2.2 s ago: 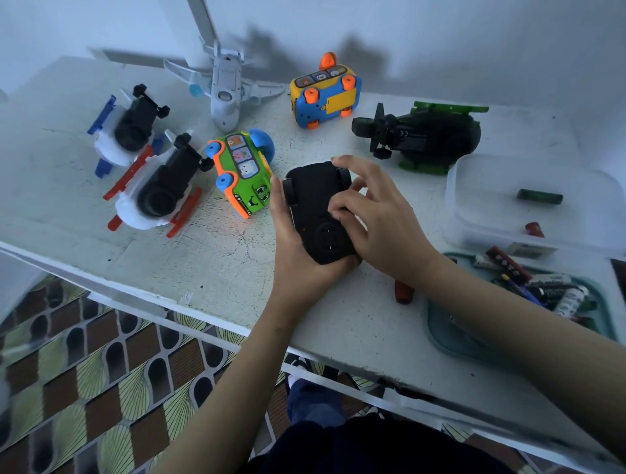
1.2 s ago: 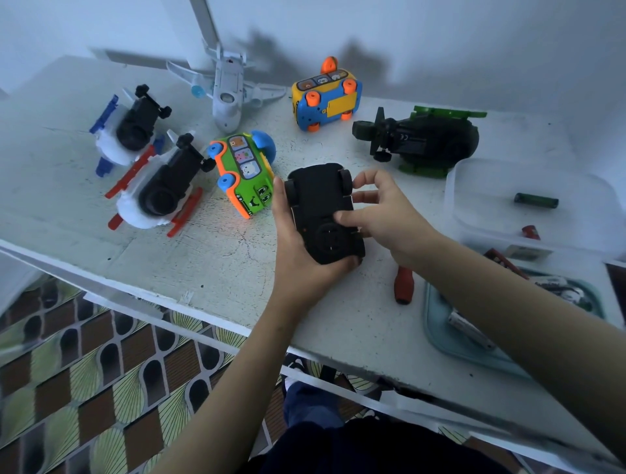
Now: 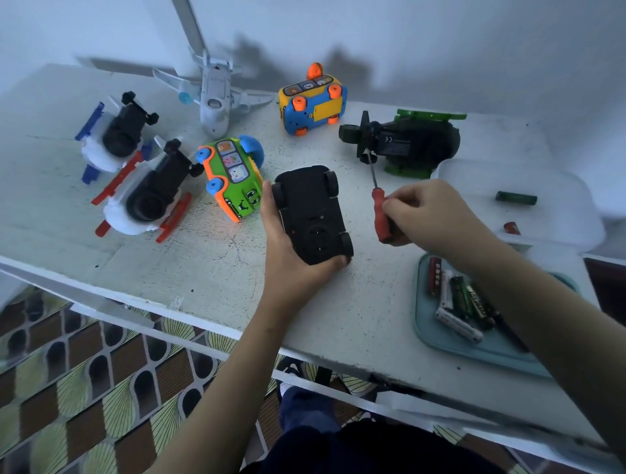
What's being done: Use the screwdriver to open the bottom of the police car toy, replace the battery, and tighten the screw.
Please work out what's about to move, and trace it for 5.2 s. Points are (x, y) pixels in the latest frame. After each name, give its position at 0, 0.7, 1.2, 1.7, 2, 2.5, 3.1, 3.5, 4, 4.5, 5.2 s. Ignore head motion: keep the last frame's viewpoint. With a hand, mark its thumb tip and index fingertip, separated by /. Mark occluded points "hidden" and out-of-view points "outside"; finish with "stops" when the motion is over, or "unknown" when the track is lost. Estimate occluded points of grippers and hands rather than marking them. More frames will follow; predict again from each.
red-handled screwdriver: (379, 198) (343, 147) (344, 136) (327, 160) (328, 165) (325, 165) (311, 157) (315, 160) (346, 179) (339, 184) (345, 192)
right hand: (379, 195)/(376, 214) (369, 163)/(387, 141) (387, 128)/(406, 94) (363, 154)/(364, 109) (361, 159)/(360, 116) (358, 163)/(355, 122) (357, 158)/(353, 121) (361, 160)/(357, 124) (323, 209)/(345, 178) (319, 212)/(342, 182) (321, 210)/(342, 188)

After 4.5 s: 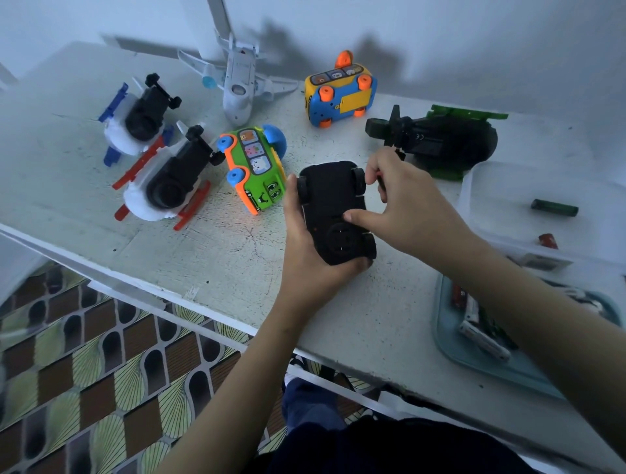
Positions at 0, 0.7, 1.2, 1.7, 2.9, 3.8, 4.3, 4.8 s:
red-handled screwdriver: (382, 189) (387, 197) (391, 198) (398, 182) (379, 185) (372, 175) stops
right hand: (343, 211)/(370, 181) (345, 209)/(369, 187) (379, 167)/(368, 142) (398, 158)/(408, 137) (392, 166)/(381, 129) (372, 150)/(367, 96) (385, 141)/(378, 84) (393, 123)/(368, 134)

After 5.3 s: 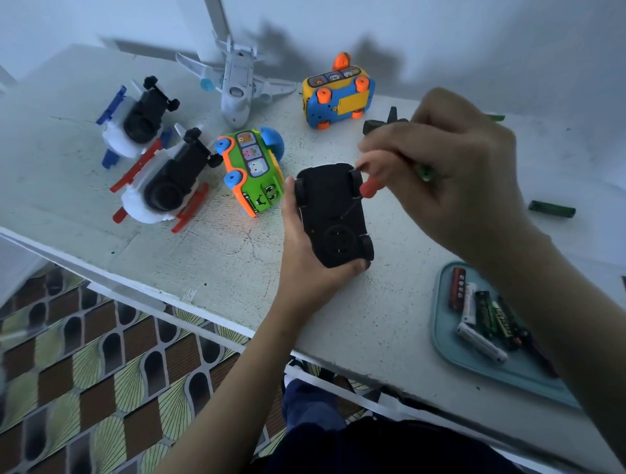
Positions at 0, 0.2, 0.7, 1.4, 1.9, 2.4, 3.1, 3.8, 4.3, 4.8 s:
red-handled screwdriver: (373, 184) (365, 176) (369, 170) (357, 168) (363, 174) (377, 165) (355, 173) (383, 166) (360, 178) (371, 162)
right hand: (362, 141)/(363, 138) (386, 134)/(351, 97) (373, 122)/(359, 97) (351, 102)/(349, 138) (359, 139)/(338, 95) (392, 145)/(374, 69) (358, 134)/(329, 92) (404, 117)/(388, 112) (346, 147)/(363, 147) (370, 91)/(384, 117)

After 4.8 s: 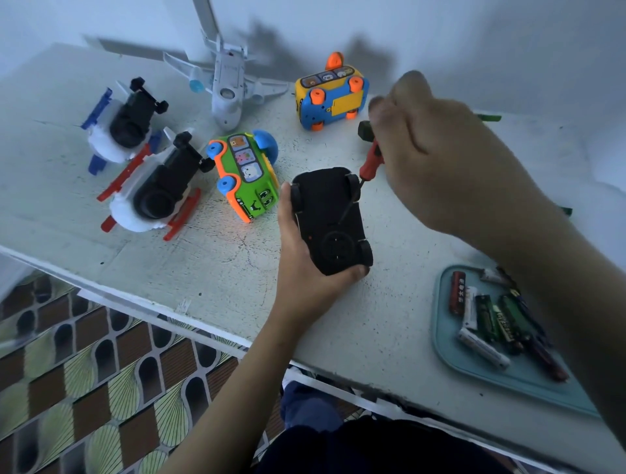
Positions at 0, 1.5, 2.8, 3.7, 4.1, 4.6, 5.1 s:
red-handled screwdriver: (370, 168) (377, 176) (359, 166) (367, 170) (358, 181) (394, 183) (474, 144)
left hand: (361, 267)/(296, 186) (361, 268)/(297, 186) (360, 269)/(297, 190) (361, 265)/(294, 181) (360, 266)/(296, 185) (365, 266)/(295, 184) (385, 245)/(281, 186)
right hand: (368, 96)/(382, 121) (360, 141)/(392, 156) (365, 106)/(365, 138) (368, 102)/(374, 113) (357, 151)/(337, 134) (375, 135)/(431, 176) (479, 146)/(465, 191)

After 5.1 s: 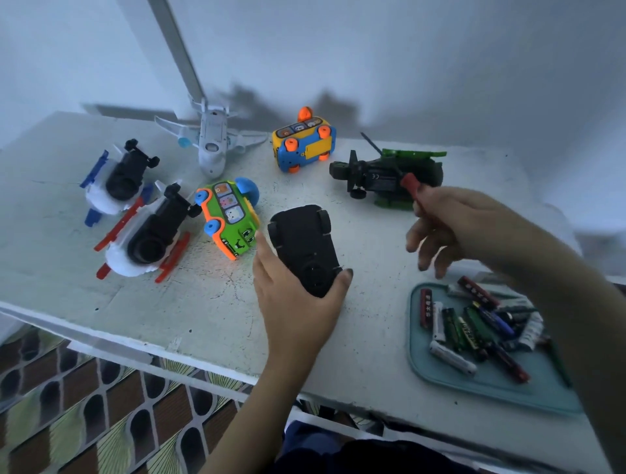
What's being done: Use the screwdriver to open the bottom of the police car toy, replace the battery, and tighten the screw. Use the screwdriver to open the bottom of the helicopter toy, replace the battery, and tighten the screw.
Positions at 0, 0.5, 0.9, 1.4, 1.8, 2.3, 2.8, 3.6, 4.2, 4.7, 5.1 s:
white police car toy with black underside: (305, 249) (319, 248) (354, 237) stops
red-handled screwdriver: (409, 182) (381, 220) (401, 207) (386, 222) (395, 203) (419, 227) (434, 237) (451, 205) (442, 149) (392, 218) (389, 228)
dark green helicopter toy: (393, 177) (393, 177) (393, 177) (393, 177) (393, 177) (393, 177) (396, 175) (351, 68) (342, 206) (295, 252) (262, 278)
left hand: (355, 270)/(259, 226) (303, 253)/(328, 234) (330, 250)/(337, 222) (348, 254)/(354, 227) (340, 235)/(316, 201) (350, 167)/(359, 140) (353, 168)/(363, 157) (322, 144)/(315, 115) (318, 277)/(314, 237) (272, 301)/(271, 285) (227, 310)/(234, 287)
right hand: (411, 184)/(410, 219) (357, 242)/(362, 243) (357, 241)/(383, 228) (359, 254)/(378, 232) (390, 219)/(393, 224) (409, 245)/(413, 258) (426, 257)/(431, 270) (440, 222)/(429, 232) (363, 185)/(400, 180) (314, 226)/(350, 233) (395, 244)/(365, 263)

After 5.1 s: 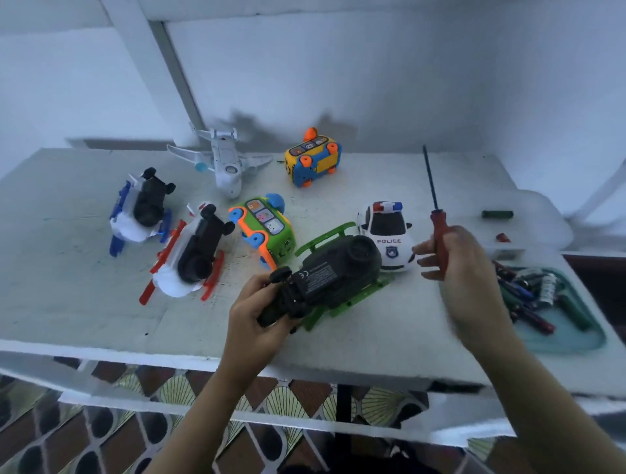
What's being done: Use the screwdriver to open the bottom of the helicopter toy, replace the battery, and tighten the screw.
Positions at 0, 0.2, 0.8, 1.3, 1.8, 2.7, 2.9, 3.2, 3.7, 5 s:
red-handled screwdriver: (438, 217) (385, 244) (333, 262) (314, 267) (287, 257) (294, 257) (290, 251) (289, 254) (288, 250) (291, 243)
dark green helicopter toy: (330, 275) (330, 280) (326, 286) (321, 288) (322, 291) (323, 285) stops
left hand: (299, 309)/(302, 287) (293, 309)/(300, 291) (299, 305)/(293, 275) (298, 305)/(292, 276) (298, 312)/(295, 289) (296, 307)/(293, 279) stops
right hand: (444, 230)/(422, 248) (399, 249)/(400, 245) (346, 243)/(352, 205) (320, 257)/(322, 220) (268, 253)/(277, 206) (311, 225)/(299, 202) (286, 232)/(280, 201) (293, 216)/(297, 175) (284, 210)/(291, 174) (305, 195)/(291, 178)

